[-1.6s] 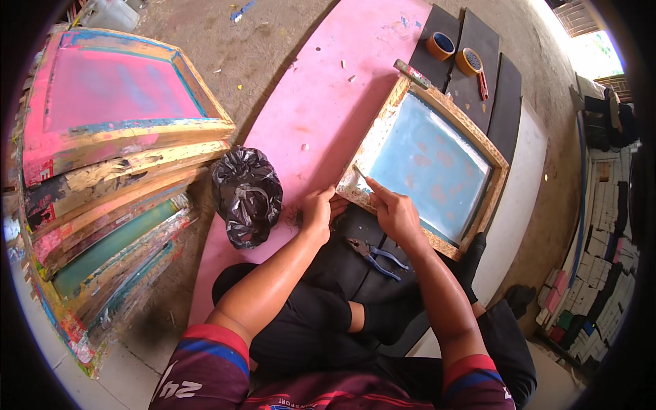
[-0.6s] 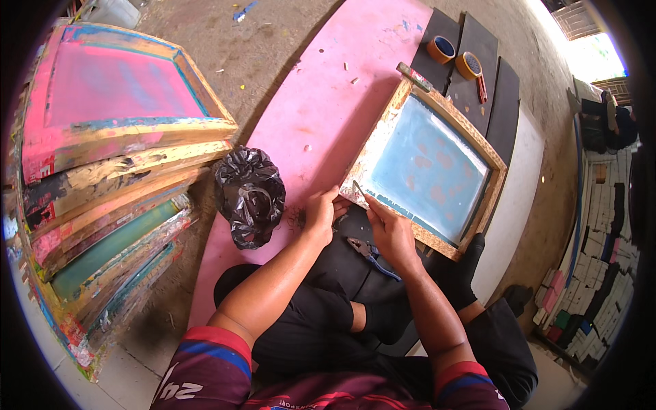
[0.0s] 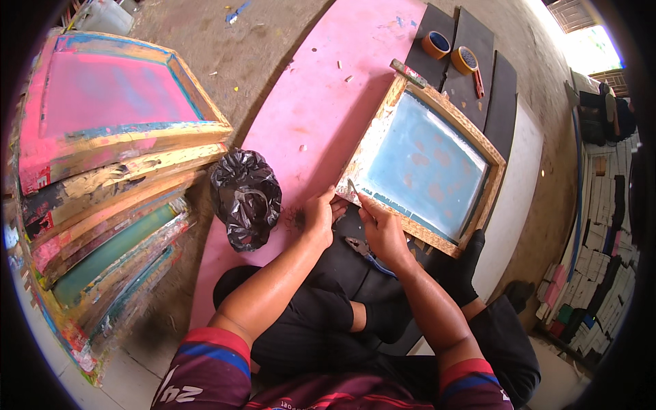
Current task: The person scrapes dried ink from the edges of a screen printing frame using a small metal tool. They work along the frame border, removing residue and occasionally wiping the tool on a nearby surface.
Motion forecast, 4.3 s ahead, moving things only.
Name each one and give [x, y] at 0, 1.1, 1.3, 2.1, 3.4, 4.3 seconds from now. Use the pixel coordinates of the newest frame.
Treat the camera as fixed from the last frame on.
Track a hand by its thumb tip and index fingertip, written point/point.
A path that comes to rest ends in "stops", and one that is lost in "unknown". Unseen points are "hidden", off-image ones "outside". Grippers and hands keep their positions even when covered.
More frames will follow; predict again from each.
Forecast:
small red-handled screwdriver: [359, 196] [363, 195] [365, 198] [361, 195] [366, 204] [367, 184]
left hand: [331, 185]/[339, 186] [332, 185]/[341, 185] [333, 185]/[340, 186] [334, 185]/[340, 187] [332, 184]/[338, 184] [348, 214]/[330, 192]
right hand: [363, 211]/[361, 195] [375, 201]/[361, 194] [368, 209]/[367, 194] [362, 209]/[362, 191] [370, 224]/[369, 204] [390, 191]/[370, 182]

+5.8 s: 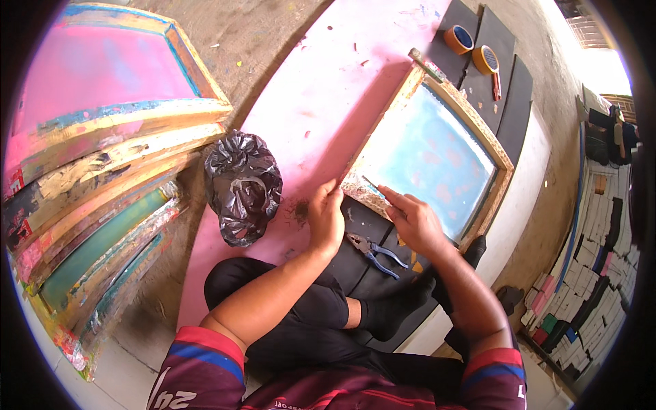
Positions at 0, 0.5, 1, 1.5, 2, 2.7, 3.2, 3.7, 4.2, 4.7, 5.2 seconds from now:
wooden screen printing frame with light blue mesh: [432, 162] [438, 162] [442, 157] [429, 131] [427, 131] [425, 131] [427, 130] stops
small red-handled screwdriver: [378, 189] [414, 216] [429, 217] [439, 186] [378, 225] [382, 222] [377, 221] [373, 220] [375, 214] stops
left hand: [338, 189]/[340, 178] [345, 164]/[337, 154] [355, 163]/[352, 165] [357, 177]/[354, 182] [359, 192]/[353, 178] [359, 198]/[343, 169] [361, 199]/[344, 170] [354, 165]/[337, 156] [358, 165]/[360, 143] [360, 176]/[365, 155] [360, 178]/[366, 153]
right hand: [388, 212]/[384, 186] [412, 233]/[422, 217] [431, 226]/[437, 221] [449, 199]/[455, 182] [372, 251]/[382, 227] [382, 246]/[385, 224] [372, 246]/[378, 222] [366, 252]/[377, 222] [369, 242]/[377, 218] [366, 243]/[379, 220] [369, 235]/[375, 218]

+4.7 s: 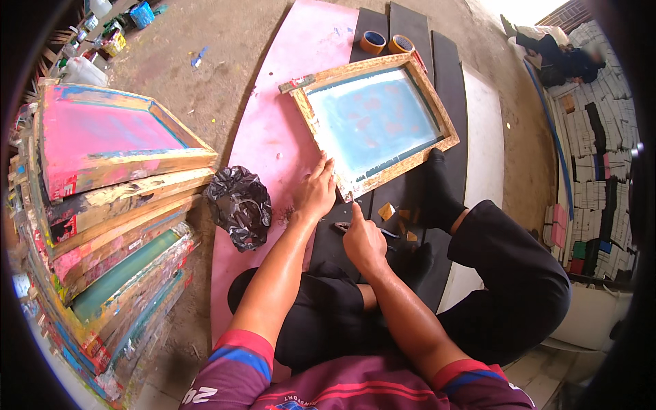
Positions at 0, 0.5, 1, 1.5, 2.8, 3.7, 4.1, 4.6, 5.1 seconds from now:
right hand: [354, 227]/[359, 206] [354, 220]/[356, 206] [354, 220]/[355, 205] [355, 221]/[356, 206] [362, 215]/[362, 200] [362, 218]/[358, 202] [362, 214]/[358, 199] [359, 212]/[355, 200] [364, 214]/[361, 199]

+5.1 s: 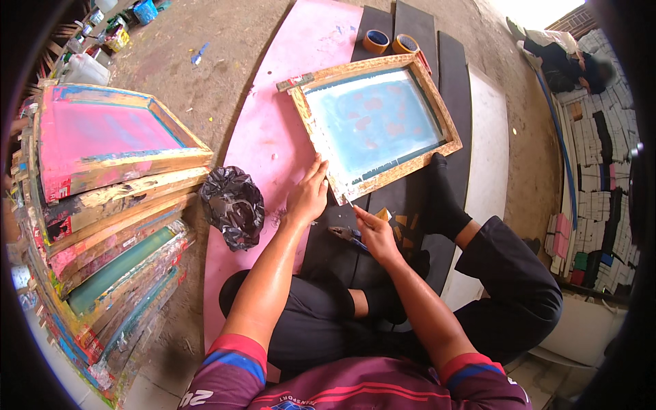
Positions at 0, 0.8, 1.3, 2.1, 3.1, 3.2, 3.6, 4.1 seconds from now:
small red-handled screwdriver: [354, 207] [349, 212] [348, 210] [344, 203] stops
right hand: [358, 219]/[357, 204] [351, 231]/[352, 214] [350, 227]/[349, 209] [344, 226]/[345, 207] [340, 221]/[345, 204] [336, 223]/[342, 212] [337, 217]/[346, 204] [335, 216]/[338, 204]

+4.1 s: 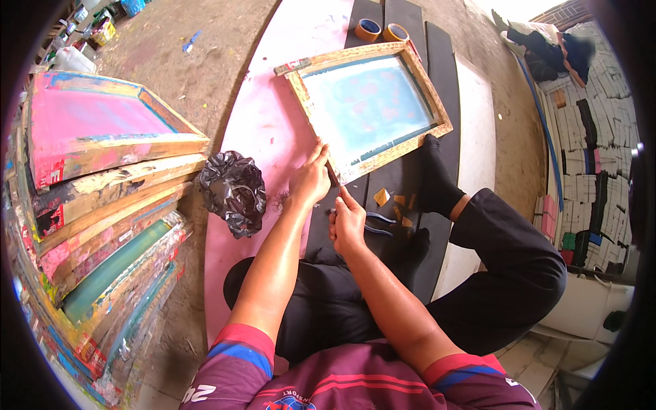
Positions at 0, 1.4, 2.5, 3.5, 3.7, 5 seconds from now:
wooden screen printing frame with light blue mesh: [366, 107] [369, 107] [375, 113] [392, 137] [390, 138] [384, 138]
small red-handled screwdriver: [341, 188] [348, 193] [379, 160] [369, 175] [366, 180] [333, 178]
left hand: [321, 169]/[325, 146] [324, 167]/[322, 144] [321, 166]/[309, 152] [305, 158]/[304, 145] [306, 160]/[304, 149] [318, 176]/[312, 175]
right hand: [338, 198]/[339, 187] [347, 201]/[349, 186] [391, 164]/[393, 155] [368, 191]/[382, 183] [364, 194]/[379, 182] [346, 195]/[340, 181]

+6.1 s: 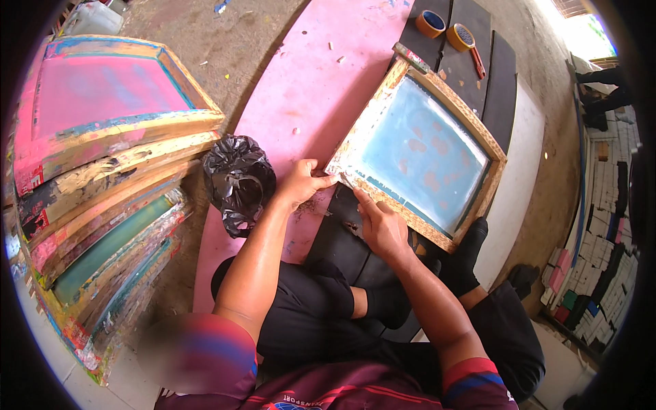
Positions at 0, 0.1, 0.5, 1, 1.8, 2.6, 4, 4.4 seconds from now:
wooden screen printing frame with light blue mesh: [421, 154] [424, 154] [425, 156] [424, 154] [423, 154] [423, 154] [434, 175] [435, 173]
small red-handled screwdriver: [353, 188] [355, 189] [355, 187] [358, 187] [355, 187] [355, 188] [411, 209] [385, 177]
left hand: [336, 177]/[330, 175] [338, 177]/[333, 170] [340, 178]/[333, 170] [341, 179]/[336, 173] [340, 180]/[335, 172] [339, 179]/[337, 171] [354, 191]/[346, 162] [345, 165]/[343, 160]
right hand: [365, 212]/[363, 194] [361, 206]/[361, 187] [360, 203]/[360, 185] [367, 207]/[364, 190] [361, 207]/[361, 193] [364, 196]/[362, 178] [405, 221]/[415, 219] [389, 193]/[389, 178]

